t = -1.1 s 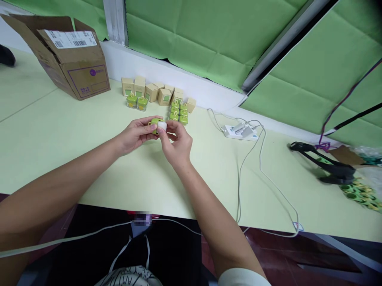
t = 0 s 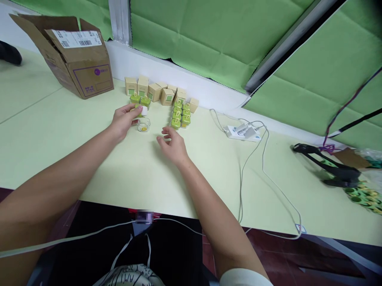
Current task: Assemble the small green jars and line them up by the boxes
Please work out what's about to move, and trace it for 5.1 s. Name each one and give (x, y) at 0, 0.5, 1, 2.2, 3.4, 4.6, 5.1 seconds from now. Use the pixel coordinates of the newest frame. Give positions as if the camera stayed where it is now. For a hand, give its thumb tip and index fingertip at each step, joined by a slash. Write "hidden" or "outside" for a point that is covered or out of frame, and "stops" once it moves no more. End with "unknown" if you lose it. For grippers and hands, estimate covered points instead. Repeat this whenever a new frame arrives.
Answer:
green jar lid with white insert: (141, 110) (154, 124) (157, 124) (166, 130) (178, 136) (185, 127) (185, 125)
small clear jar base: (143, 125) (162, 136) (168, 135) (168, 137) (178, 139) (184, 131) (185, 129)
left hand: (144, 106)/(142, 107) (159, 121)/(157, 119) (165, 129)/(159, 120) (172, 136)/(171, 126) (162, 132)/(161, 134) (168, 143)/(168, 135) (170, 142)/(171, 132)
right hand: (158, 137)/(161, 130) (155, 141)/(161, 129) (161, 137)/(167, 126) (160, 136)/(167, 120) (173, 137)/(179, 133) (185, 134)/(190, 132) (183, 134)/(189, 133)

